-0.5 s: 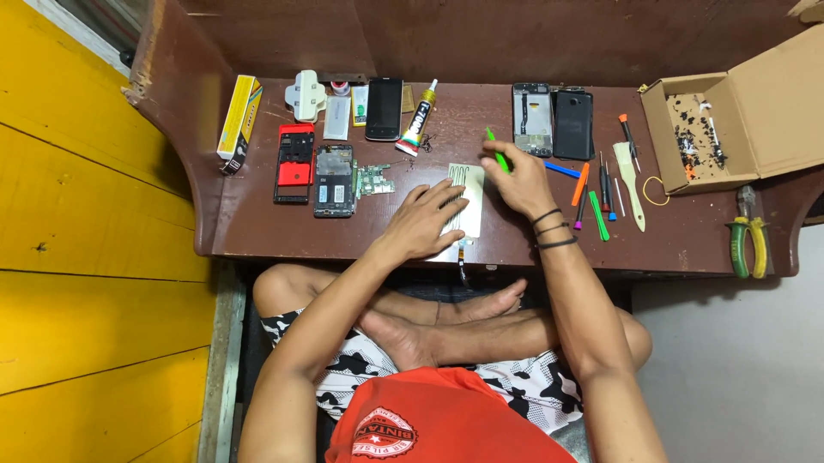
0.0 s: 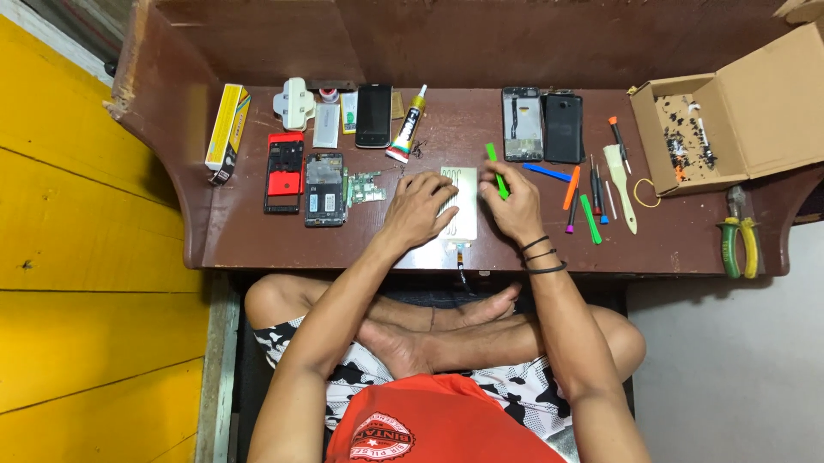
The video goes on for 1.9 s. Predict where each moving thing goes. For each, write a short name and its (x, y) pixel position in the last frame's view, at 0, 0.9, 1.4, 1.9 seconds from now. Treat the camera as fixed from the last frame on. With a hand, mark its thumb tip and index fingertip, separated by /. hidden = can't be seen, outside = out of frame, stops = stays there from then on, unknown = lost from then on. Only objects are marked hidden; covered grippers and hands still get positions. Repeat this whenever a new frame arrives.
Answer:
green plastic pry tool: (497, 171) (478, 176) (472, 187) (472, 184)
right hand: (483, 187)/(484, 165) (473, 179)/(478, 173) (470, 186)/(468, 184) (469, 182)/(467, 183)

